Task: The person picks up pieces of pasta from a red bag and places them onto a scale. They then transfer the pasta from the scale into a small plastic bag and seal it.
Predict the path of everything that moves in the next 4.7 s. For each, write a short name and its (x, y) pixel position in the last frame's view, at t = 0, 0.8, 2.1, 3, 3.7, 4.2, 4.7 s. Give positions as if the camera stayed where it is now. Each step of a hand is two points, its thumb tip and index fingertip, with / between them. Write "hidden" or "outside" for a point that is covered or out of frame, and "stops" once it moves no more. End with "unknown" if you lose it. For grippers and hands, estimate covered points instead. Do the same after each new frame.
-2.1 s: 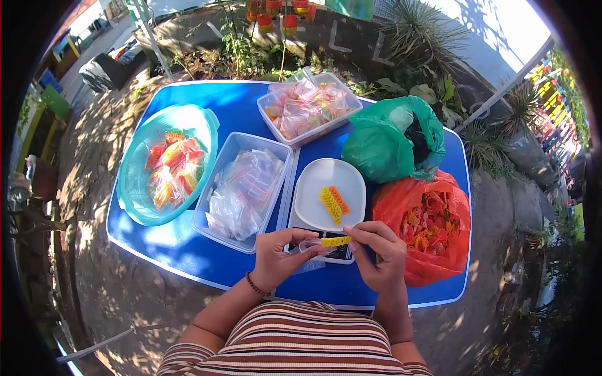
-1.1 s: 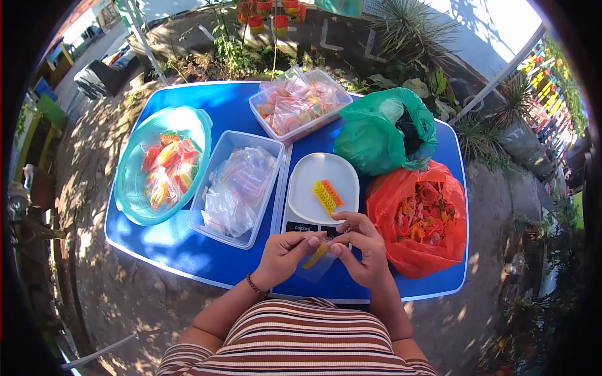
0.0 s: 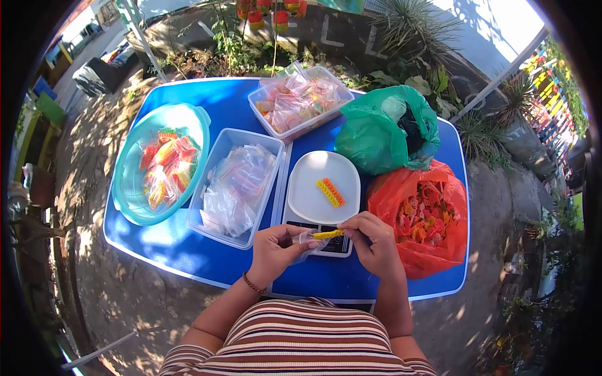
small clear zip bag: (309, 245) (304, 245) (309, 249) (305, 246) (316, 253) (316, 250) (329, 251)
yellow pasta piece: (327, 234) (315, 244) hidden hidden hidden hidden hidden
yellow pasta piece: (327, 195) (327, 195) (327, 195) (327, 229) (321, 239) hidden hidden
orange pasta piece: (334, 191) (334, 191) (312, 235) hidden hidden hidden hidden
left hand: (313, 244)/(311, 232) (292, 227)/(304, 221) (310, 239)/(314, 230) (308, 240)/(309, 227) (315, 240)/(324, 242) (313, 236)/(326, 238) (320, 247)/(321, 245)
right hand: (346, 231)/(343, 226) (339, 206)/(341, 196) (319, 233)/(322, 230) (344, 224)/(340, 216) (332, 233)/(336, 229) (330, 248)/(333, 243) (345, 251)/(349, 250)

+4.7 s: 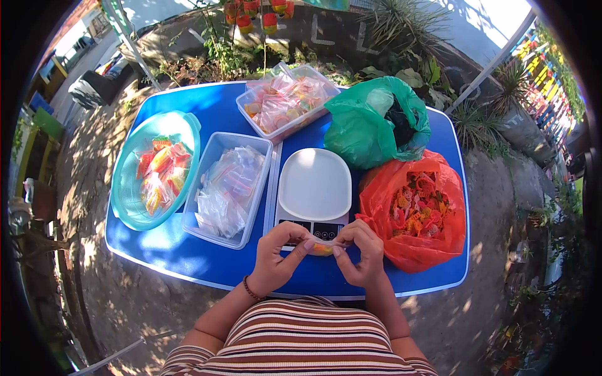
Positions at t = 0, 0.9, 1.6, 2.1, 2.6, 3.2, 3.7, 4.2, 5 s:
small clear zip bag: (322, 247) (320, 244) (315, 252) (227, 213) (175, 169) stops
left hand: (309, 243)/(310, 241) (308, 244)/(309, 241) (305, 253)/(305, 244) (208, 241)/(203, 222) (184, 224)/(174, 207) (346, 252)/(363, 235) (367, 237)/(380, 234) (361, 236)/(367, 236) (366, 235)/(367, 235)
right hand: (336, 246)/(339, 245) (327, 244)/(331, 243) (320, 249)/(320, 240) (225, 231)/(214, 222) (199, 228)/(179, 206) (397, 242)/(400, 234) (395, 238)/(398, 224) (422, 216)/(426, 204) (403, 238)/(399, 228)

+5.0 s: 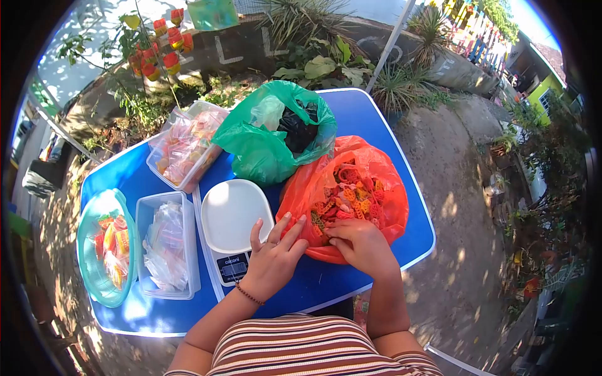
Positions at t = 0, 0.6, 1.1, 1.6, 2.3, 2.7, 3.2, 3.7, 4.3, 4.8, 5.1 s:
orange pasta piece: hidden hidden hidden (291, 245) (276, 249) (230, 221) stops
red pasta piece: hidden hidden hidden hidden hidden hidden hidden hidden hidden (312, 217) (242, 224)
left hand: (298, 249)/(299, 248) (299, 248)/(298, 245) (302, 251)/(299, 243) (286, 241)/(287, 238) (273, 247)/(273, 246) (227, 219)/(216, 210) (229, 234)/(221, 222) (283, 242)/(282, 223) (331, 273)/(343, 246) (319, 269)/(328, 252) (313, 268)/(322, 251)
right hand: (336, 240)/(329, 231) (315, 215)/(316, 196) (365, 208)/(365, 202) (325, 222)/(324, 213) (332, 204)/(329, 192) (340, 207)/(342, 200) (250, 233)/(247, 219) (300, 229)/(299, 222) (363, 227)/(364, 216) (329, 228)/(333, 220) (257, 234)/(257, 226)

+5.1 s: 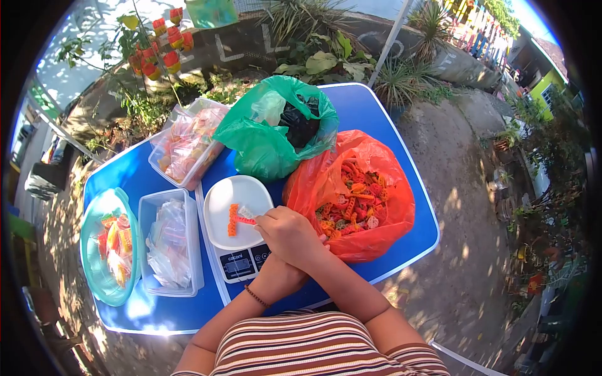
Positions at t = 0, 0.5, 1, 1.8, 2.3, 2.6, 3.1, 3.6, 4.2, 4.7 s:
green pasta piece: hidden hidden (361, 189) (258, 232) (237, 215) stops
small clear zip bag: hidden hidden hidden hidden hidden hidden hidden (224, 245) (247, 285) (247, 279)
left hand: (317, 263)/(325, 246) (308, 248)/(317, 242) (309, 248)/(317, 245) (248, 256)/(240, 241) (223, 265)/(222, 250) (168, 251)/(166, 236) (169, 238)/(170, 231) (215, 244)/(212, 232) (245, 269)/(250, 265) (245, 271)/(250, 265)
right hand: (260, 230)/(259, 221) (374, 183)/(375, 183) (357, 186)/(361, 180) (256, 225)/(252, 217) (232, 251)/(224, 241) (188, 262)/(178, 254) (185, 271)/(177, 265) (237, 241)/(235, 231) (253, 265)/(251, 258) (255, 269)/(250, 265)

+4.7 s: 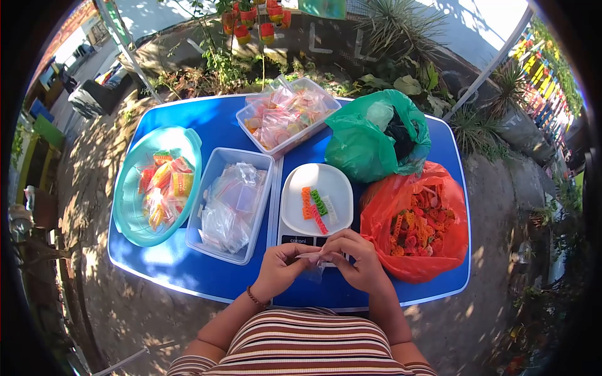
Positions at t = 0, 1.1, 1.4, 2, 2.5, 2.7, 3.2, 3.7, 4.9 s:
red pasta piece: (319, 219) (318, 217) (319, 217) (310, 252) (305, 270) (298, 272) (299, 253) hidden (296, 272)
green pasta piece: (319, 202) (319, 202) (319, 202) (319, 202) (319, 202) (319, 202) (319, 203) (323, 210) (310, 265)
small clear zip bag: (314, 266) (296, 261) (296, 264) (309, 267) (311, 273) (307, 267) (306, 257) (300, 253) (306, 262)
left hand: (315, 258)/(320, 253) (296, 251)/(302, 249) (298, 252)/(302, 247) (315, 266)/(315, 256) (305, 251)/(318, 246) (306, 246)/(317, 237) (308, 250)/(312, 245) (303, 249)/(302, 245) (308, 246)/(314, 247)
right hand: (327, 258)/(325, 253) (327, 228)/(329, 220) (323, 226)/(323, 218) (318, 250)/(320, 243) (313, 255)/(312, 250) (309, 262)/(307, 256) (323, 217)/(327, 209) (338, 216)/(338, 210) (315, 259)/(320, 249)

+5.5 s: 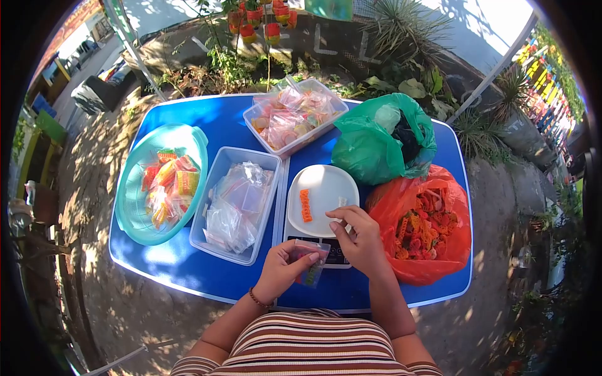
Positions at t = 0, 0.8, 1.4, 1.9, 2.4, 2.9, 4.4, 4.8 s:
orange pasta piece: (306, 205) (326, 242) (326, 250) (312, 265) hidden hidden hidden hidden
white pasta piece: (341, 204) (341, 204) (341, 204) (342, 209) (336, 226) (335, 241) hidden hidden
green pasta piece: (311, 274) (310, 268) (321, 276) (321, 270) (313, 270) (324, 272) hidden hidden
small clear zip bag: (309, 263) (310, 259) (318, 266) (313, 261) (313, 259) (322, 261) (330, 259) (330, 256)
left hand: (315, 254)/(320, 250) (316, 254)/(316, 244) (321, 253)/(328, 249) (308, 239)/(321, 238) (319, 254)/(316, 243) (320, 250)/(329, 242) (329, 253)/(326, 251) (325, 254)/(324, 250)
right hand: (329, 230)/(327, 222) (344, 238)/(340, 228) (335, 250)/(339, 243) (344, 215)/(349, 204) (339, 220)/(348, 213) (333, 242)/(342, 233) (339, 255)/(343, 254) (339, 253)/(344, 252)

